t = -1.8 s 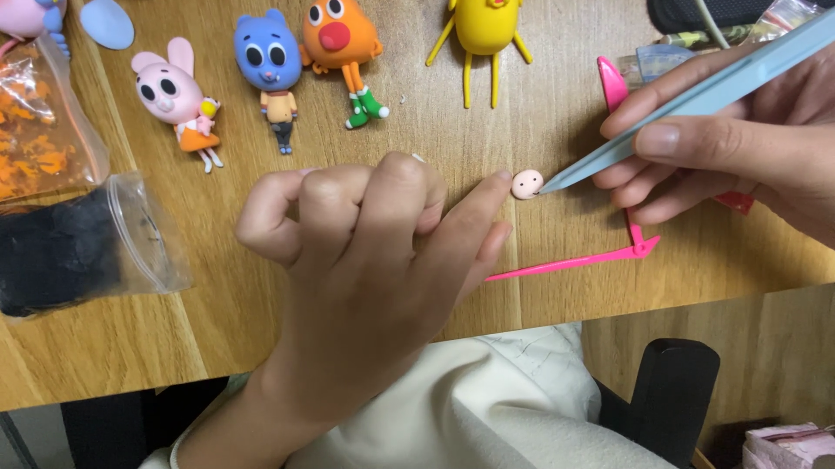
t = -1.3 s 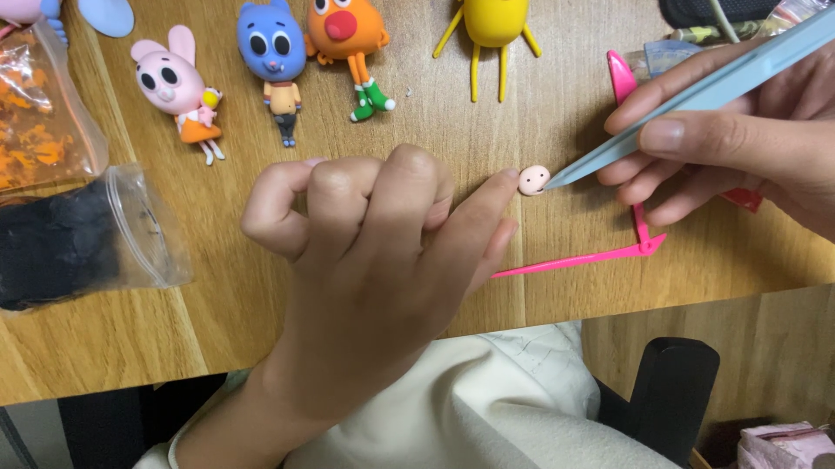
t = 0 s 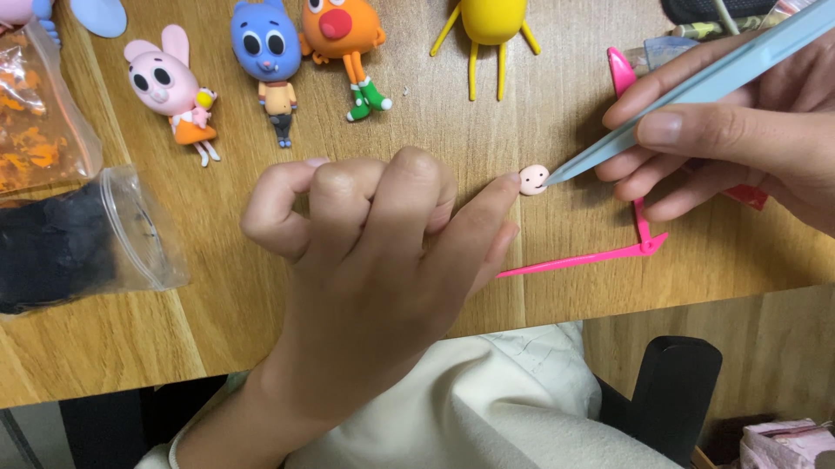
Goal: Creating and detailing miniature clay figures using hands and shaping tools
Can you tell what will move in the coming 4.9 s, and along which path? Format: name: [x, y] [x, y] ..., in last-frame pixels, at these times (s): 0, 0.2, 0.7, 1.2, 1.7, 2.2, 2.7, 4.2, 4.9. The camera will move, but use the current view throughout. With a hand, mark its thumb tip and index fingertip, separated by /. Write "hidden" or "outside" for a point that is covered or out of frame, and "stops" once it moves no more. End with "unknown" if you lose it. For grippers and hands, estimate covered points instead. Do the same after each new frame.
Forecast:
light blue tweezers: [695, 92] [694, 92] [691, 92] [692, 92] [694, 91] [739, 99] [772, 65] [805, 56] [715, 100]
left hand: [498, 197]/[502, 184] [494, 198]/[503, 183] [497, 201]/[509, 178] [501, 198]/[506, 181] [503, 197]/[507, 179] [510, 204]/[517, 181] [484, 198]/[533, 180] [534, 249]/[550, 178] [353, 277]/[328, 202]
right hand: [646, 125]/[611, 115] [643, 125]/[608, 115] [641, 125]/[609, 114] [641, 123]/[610, 116] [642, 123]/[609, 115] [776, 60]/[727, 71] outside/[809, 30] outside [712, 111]/[748, 67]

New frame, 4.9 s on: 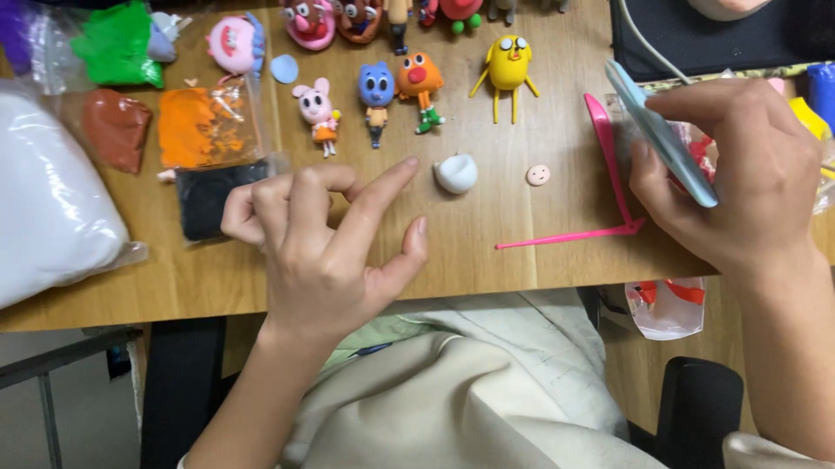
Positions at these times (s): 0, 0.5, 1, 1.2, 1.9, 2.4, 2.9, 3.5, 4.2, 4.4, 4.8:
light blue tweezers: [661, 134] [610, 125] stops
small bag of black clay: [215, 198] [215, 198] [215, 198] [215, 198] [215, 198] [215, 198] [215, 198] [215, 198] [245, 234] [246, 273] [263, 298]
left hand: [419, 211]/[409, 164] [370, 258]/[367, 214] outside outside [361, 205]/[384, 155] [369, 196]/[386, 165] [370, 196]/[384, 169] [305, 178]/[295, 153] [290, 258]/[220, 204] [299, 300]/[211, 248] [297, 317]/[233, 286]
right hand: [648, 132]/[660, 103] [608, 152]/[603, 117] [628, 204]/[624, 156] [646, 245]/[633, 238] [564, 238]/[580, 197] [580, 220]/[588, 198] [548, 230]/[547, 229] [543, 260]/[534, 266] [347, 289]/[341, 283] [317, 291]/[313, 279] [285, 299]/[274, 276]

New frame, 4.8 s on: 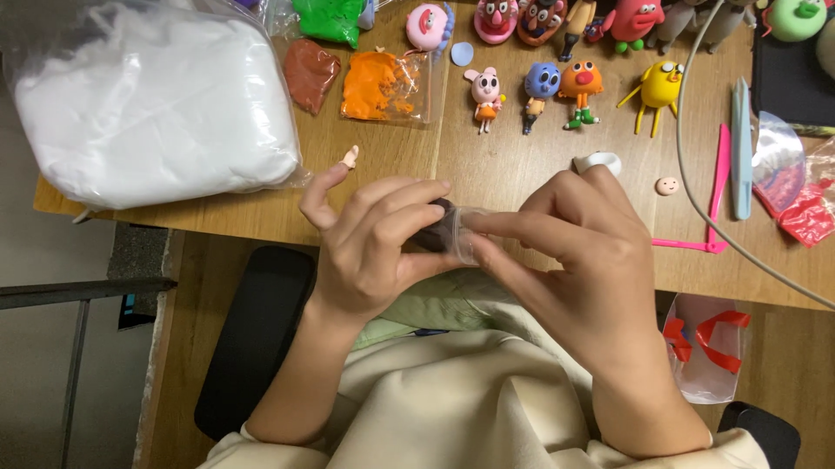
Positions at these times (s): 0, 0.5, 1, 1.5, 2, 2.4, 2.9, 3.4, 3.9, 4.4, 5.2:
small bag of black clay: [441, 231] [451, 231] [455, 223] [461, 218] [463, 203] [463, 198] [433, 191] [408, 178] stops
large bag of white clay: [157, 107] [157, 107] [157, 107] [157, 107] [157, 107] [157, 107] [157, 107] [157, 107] [184, 113] [330, 67] [152, 115]
left hand: [475, 251]/[431, 212] [482, 245]/[440, 216] [494, 252]/[435, 199] [491, 246]/[440, 194] [481, 236]/[429, 185] [487, 229]/[438, 174] [461, 217]/[430, 168] [308, 182]/[159, 87] [193, 157]/outside [359, 157]/[347, 167] [197, 169]/[23, 188]
right hand: [468, 234]/[469, 210] [474, 232]/[478, 222] [539, 230]/[517, 229] [541, 224]/[540, 232] [544, 214]/[537, 218] [561, 203]/[546, 211] [564, 206]/[550, 204] [551, 215]/[558, 214] [554, 215]/[560, 217] [567, 201]/[554, 199] [582, 196]/[574, 227]

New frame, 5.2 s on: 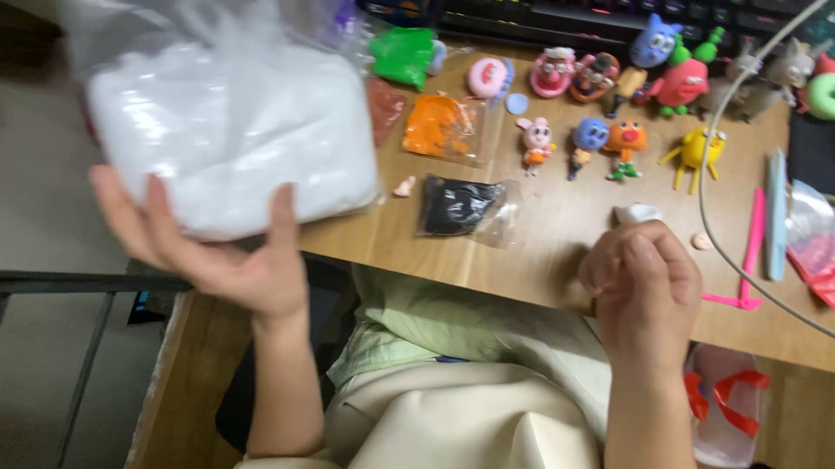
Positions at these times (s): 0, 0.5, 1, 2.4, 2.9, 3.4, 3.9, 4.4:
large bag of white clay: [232, 128] [232, 127] [262, 133] stops
left hand: [284, 182]/[155, 186] [249, 175]/[149, 168] [243, 222]/[134, 213] [571, 215]/[573, 214] [554, 210]/[553, 205] [543, 237]/[536, 227] [547, 236]/[546, 234] [595, 261]/[598, 242]
right hand: [632, 238]/[621, 267] [613, 232]/[592, 244] [606, 244]/[604, 245] [594, 234]/[550, 222] [586, 240]/[585, 225] [631, 253]/[627, 242] [595, 245]/[605, 227] outside

